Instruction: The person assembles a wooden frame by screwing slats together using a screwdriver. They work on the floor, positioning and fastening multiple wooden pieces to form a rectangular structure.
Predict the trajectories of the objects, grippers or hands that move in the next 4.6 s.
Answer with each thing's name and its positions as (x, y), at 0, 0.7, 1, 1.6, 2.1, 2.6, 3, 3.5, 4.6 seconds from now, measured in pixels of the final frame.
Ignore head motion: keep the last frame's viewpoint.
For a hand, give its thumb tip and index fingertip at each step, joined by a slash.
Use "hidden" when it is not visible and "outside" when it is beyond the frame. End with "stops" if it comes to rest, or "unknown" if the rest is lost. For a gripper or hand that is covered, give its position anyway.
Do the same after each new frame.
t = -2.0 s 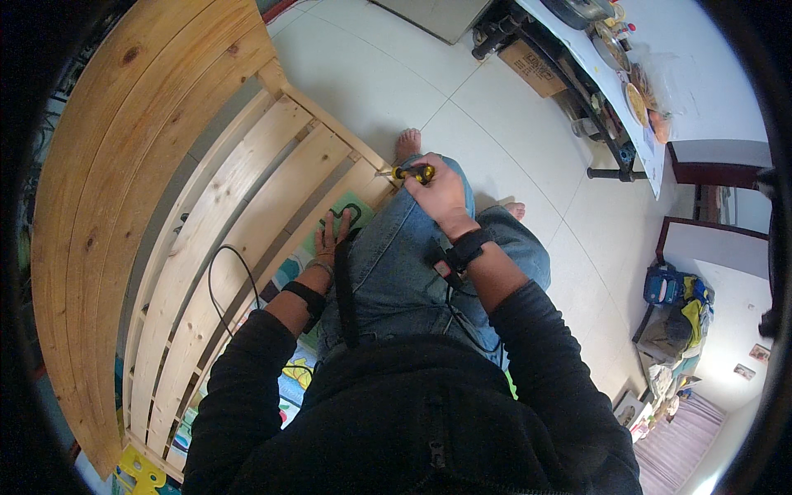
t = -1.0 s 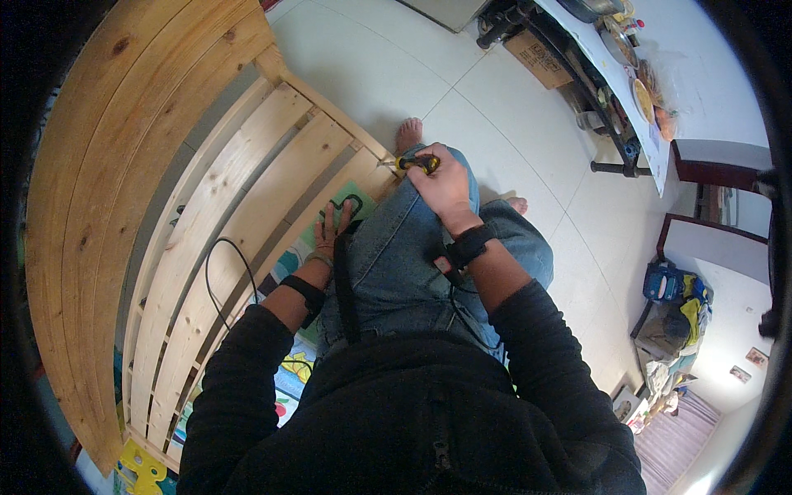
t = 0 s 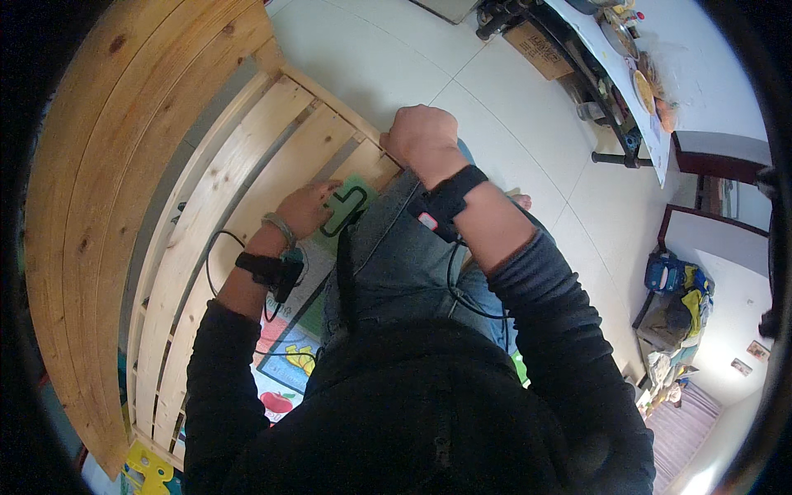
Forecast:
left hand: (330, 215)/(340, 183) (369, 164)/(371, 153) (396, 150)/(396, 138) (398, 153)/(396, 137) (394, 153)/(393, 140) (393, 150)/(388, 138) (402, 150)/(401, 133) (401, 154)/(401, 138) (398, 161)/(395, 139)
right hand: (387, 138)/(406, 138) (403, 144)/(403, 139) (399, 150)/(389, 142) (391, 143)/(379, 132) (397, 136)/(393, 129) (400, 138)/(391, 129) (392, 142)/(397, 139) stops

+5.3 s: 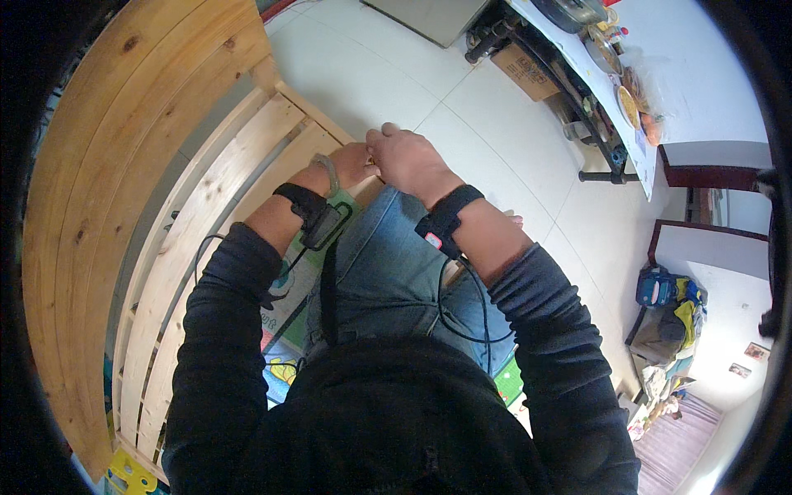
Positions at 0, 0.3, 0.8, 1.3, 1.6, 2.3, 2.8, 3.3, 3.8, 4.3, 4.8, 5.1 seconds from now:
yellow and black screwdriver: (371, 158) (373, 157) (376, 155) (378, 143) (375, 144) (380, 156) (412, 146) (450, 165) (467, 171) (388, 158) (355, 131) (357, 128)
left hand: (386, 170)/(385, 152) (385, 172)/(383, 154) (380, 172)/(376, 154) (381, 171)/(378, 149) (378, 164)/(375, 150) (370, 173)/(367, 165) (368, 171)/(360, 169) (361, 172)/(358, 164) (358, 155)/(343, 165) (303, 392)/(300, 387) (285, 362)/(279, 355) (314, 272)/(313, 260)
right hand: (371, 161)/(375, 147) (373, 158)/(374, 147) (370, 156)/(373, 141) (379, 153)/(381, 145) (377, 157)/(382, 143) (379, 152)/(379, 136) (425, 154)/(419, 140) (460, 172)/(465, 162) (479, 179)/(488, 175) (408, 147)/(412, 148) (359, 128)/(369, 121) (363, 125)/(371, 118)

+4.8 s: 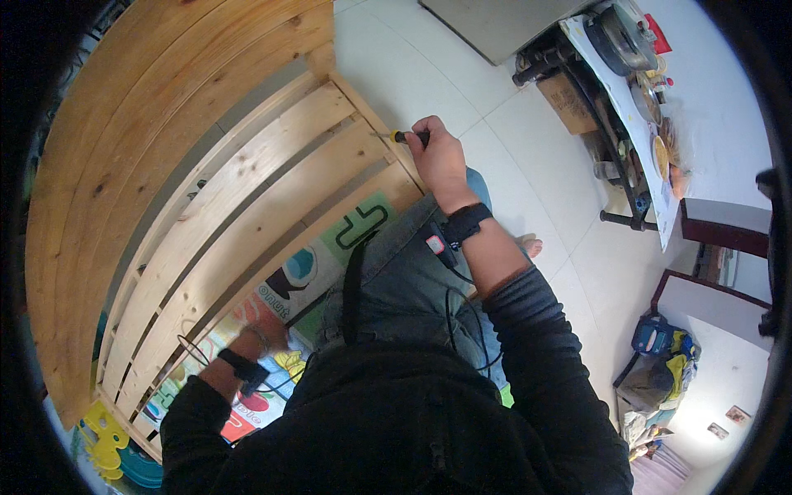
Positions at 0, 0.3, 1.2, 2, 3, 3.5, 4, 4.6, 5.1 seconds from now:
yellow and black screwdriver: (405, 137) (407, 134) (394, 127) (385, 103) (374, 116) (385, 111) (376, 108) stops
left hand: (288, 350)/(282, 341) (338, 269)/(338, 256) (362, 229)/(363, 221) (390, 123)/(387, 115) (380, 128)/(380, 111) (381, 124)/(385, 108) (384, 123)/(382, 106) (378, 130)/(376, 117) (379, 130)/(379, 120)
right hand: (410, 135)/(420, 130) (414, 133)/(423, 127) (400, 127)/(411, 124) (380, 114)/(388, 104) (370, 111)/(369, 98) (390, 105)/(382, 98) (377, 106)/(372, 100) (378, 111)/(383, 103) (358, 114)/(371, 98)

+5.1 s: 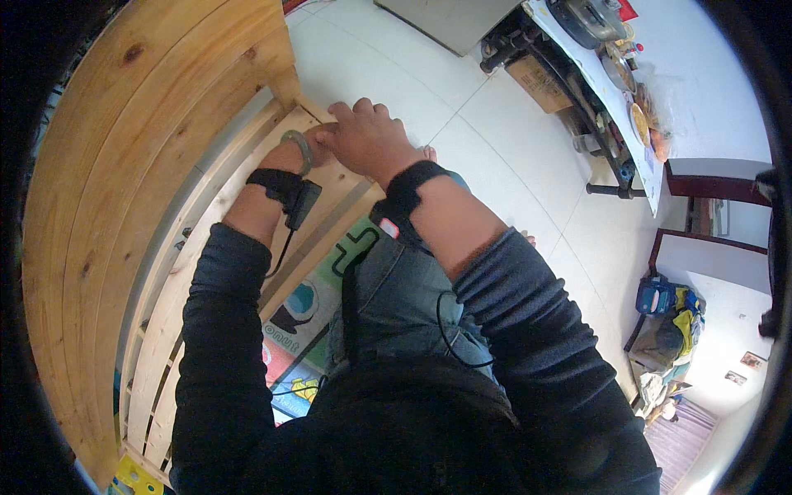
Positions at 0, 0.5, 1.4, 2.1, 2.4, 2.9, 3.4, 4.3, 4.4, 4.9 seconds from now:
left hand: (356, 150)/(354, 138) (357, 146)/(352, 133) (356, 150)/(353, 132) (359, 146)/(358, 131) (350, 151)/(350, 132) (359, 144)/(351, 129) (357, 144)/(359, 126) stops
right hand: (332, 140)/(342, 120) (350, 133)/(341, 123) (350, 133)/(347, 113) (362, 127)/(369, 121) (348, 138)/(332, 132) (346, 129)/(349, 115) (341, 145)/(338, 112) (298, 138)/(303, 101) (301, 132)/(311, 98) (307, 121)/(320, 104)

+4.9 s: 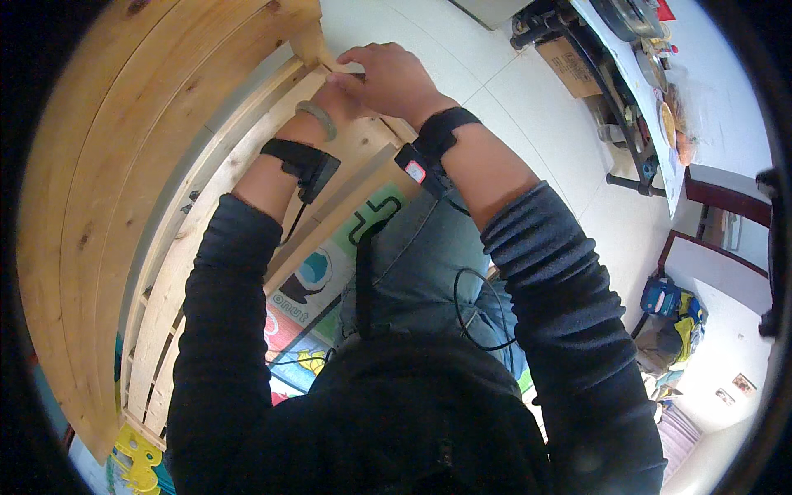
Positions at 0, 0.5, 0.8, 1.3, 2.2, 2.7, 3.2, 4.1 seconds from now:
yellow and black screwdriver: hidden hidden hidden hidden (501, 159) (515, 175) (533, 173) (603, 306)
left hand: (382, 107)/(383, 85) (379, 114)/(377, 90) (381, 108)/(376, 89) (378, 116)/(374, 96) (358, 117)/(351, 119) (355, 112)/(344, 110) (304, 286)/(300, 285) (283, 236)/(291, 239)
right hand: (332, 80)/(346, 63) (325, 89)/(344, 67) (343, 75)/(362, 62) (350, 90)/(372, 83) (510, 167)/(517, 162) (524, 185)/(531, 183) (545, 184)/(550, 183) (615, 320)/(614, 319)

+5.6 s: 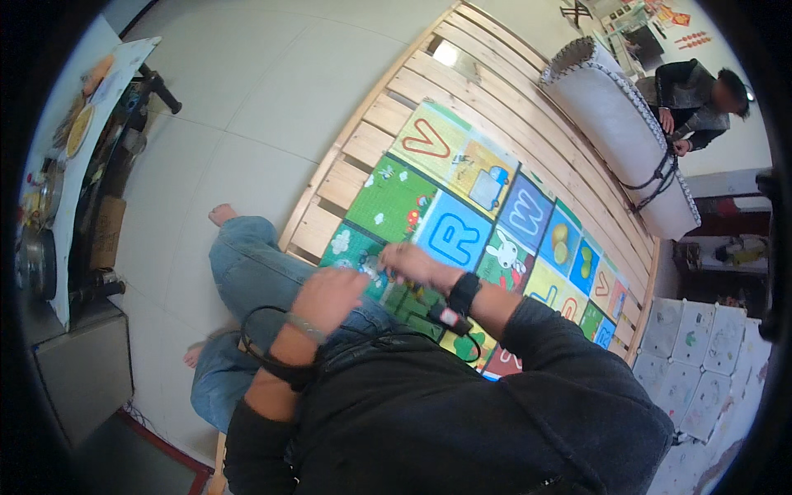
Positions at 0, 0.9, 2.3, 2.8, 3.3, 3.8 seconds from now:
yellow and black screwdriver: (377, 266) hidden (148, 438) (211, 447) (198, 449) (202, 459)
left hand: (354, 301)/(353, 284) (238, 409)/(230, 400) (260, 416)/(269, 417) (210, 409)/(217, 404) (199, 449)/(194, 446) (207, 457)/(199, 453)
right hand: (386, 257)/(386, 265) (406, 226)/(394, 214) (138, 439)/(144, 428) (208, 449)/(208, 443) (194, 452)/(197, 447) (197, 466)/(205, 466)

